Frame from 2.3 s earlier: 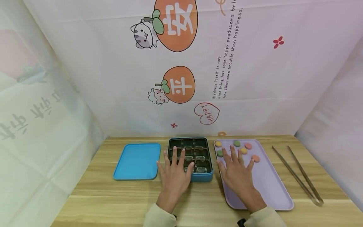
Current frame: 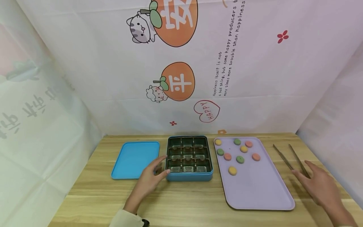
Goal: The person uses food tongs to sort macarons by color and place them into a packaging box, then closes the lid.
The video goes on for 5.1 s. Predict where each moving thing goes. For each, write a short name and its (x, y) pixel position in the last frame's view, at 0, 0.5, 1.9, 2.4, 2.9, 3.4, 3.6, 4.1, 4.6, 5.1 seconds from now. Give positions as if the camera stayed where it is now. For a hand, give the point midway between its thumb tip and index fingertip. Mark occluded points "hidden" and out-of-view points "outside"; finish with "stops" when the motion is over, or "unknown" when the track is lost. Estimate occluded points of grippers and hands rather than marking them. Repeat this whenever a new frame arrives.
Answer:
metal food tongs: (301, 173) (300, 173) (300, 172) (300, 172) (305, 174) (302, 174) (299, 174) (291, 171) (281, 167) (278, 167)
right hand: (304, 165) (303, 167) (304, 170) (304, 170) (306, 170) (300, 169) (297, 169) (290, 168) (280, 165) (276, 164)

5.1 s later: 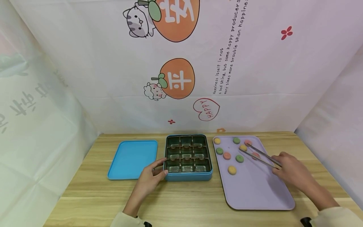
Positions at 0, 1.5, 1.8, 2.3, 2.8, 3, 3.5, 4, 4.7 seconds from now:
metal food tongs: (280, 168) (277, 166) (277, 166) (277, 166) (274, 166) (271, 165) (259, 168) (237, 172) (214, 174)
yellow macaron: (243, 148) (244, 148) (244, 147) (243, 146) (235, 142) (231, 142) (215, 145) (194, 155) (175, 164)
right hand: (276, 163) (273, 165) (274, 165) (273, 164) (266, 163) (263, 163) (250, 166) (229, 169) (211, 173)

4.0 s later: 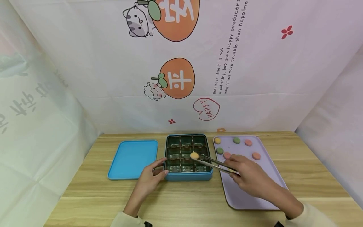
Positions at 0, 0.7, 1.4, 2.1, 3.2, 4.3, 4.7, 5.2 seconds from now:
metal food tongs: (237, 172) (214, 174) (209, 173) (208, 173) (216, 173) (248, 172) (261, 174) (270, 181)
yellow macaron: (195, 155) (175, 164) (173, 165) (173, 168) stops
right hand: (230, 169) (211, 173) (207, 172) (207, 173) (213, 172) (240, 169) (251, 171) (261, 178)

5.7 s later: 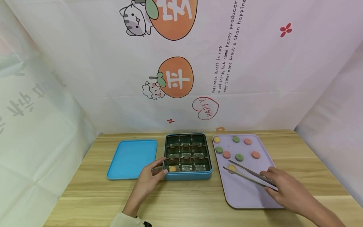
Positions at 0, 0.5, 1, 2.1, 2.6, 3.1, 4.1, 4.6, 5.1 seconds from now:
metal food tongs: (273, 186) (272, 187) (272, 188) (271, 188) (271, 187) (270, 184) (252, 171) (230, 168) (214, 165)
yellow macaron: (232, 169) (232, 169) (232, 168) (231, 165) (231, 163) (229, 159) (209, 148) (190, 150) (179, 151)
right hand: (265, 184) (265, 186) (264, 187) (265, 186) (265, 184) (263, 181) (243, 167) (224, 164) (211, 161)

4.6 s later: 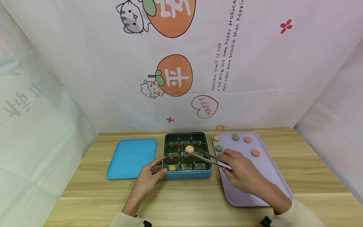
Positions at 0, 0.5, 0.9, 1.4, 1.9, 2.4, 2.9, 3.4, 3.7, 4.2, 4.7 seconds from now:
metal food tongs: (230, 166) (214, 164) (206, 161) (204, 161) (204, 161) (205, 161) (208, 160) (219, 155) (227, 152) (241, 149) (246, 151)
yellow macaron: (189, 149) (178, 150) (174, 148) (173, 149) (172, 151) (172, 156) stops
right hand: (224, 163) (211, 160) (203, 158) (201, 158) (201, 159) (202, 159) (205, 156) (216, 151) (224, 148) (236, 146) (241, 147)

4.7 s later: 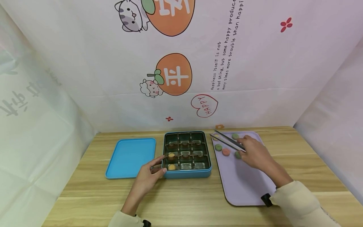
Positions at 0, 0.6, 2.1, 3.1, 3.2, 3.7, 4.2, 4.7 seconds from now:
metal food tongs: (246, 150) (246, 151) (245, 151) (246, 149) (246, 149) (238, 148) (224, 151) (207, 155)
yellow macaron: (216, 137) (216, 137) (217, 136) (215, 131) (213, 130) (204, 129) (190, 134) (175, 141)
right hand: (241, 147) (243, 149) (243, 151) (243, 147) (242, 146) (234, 144) (222, 148) (206, 151)

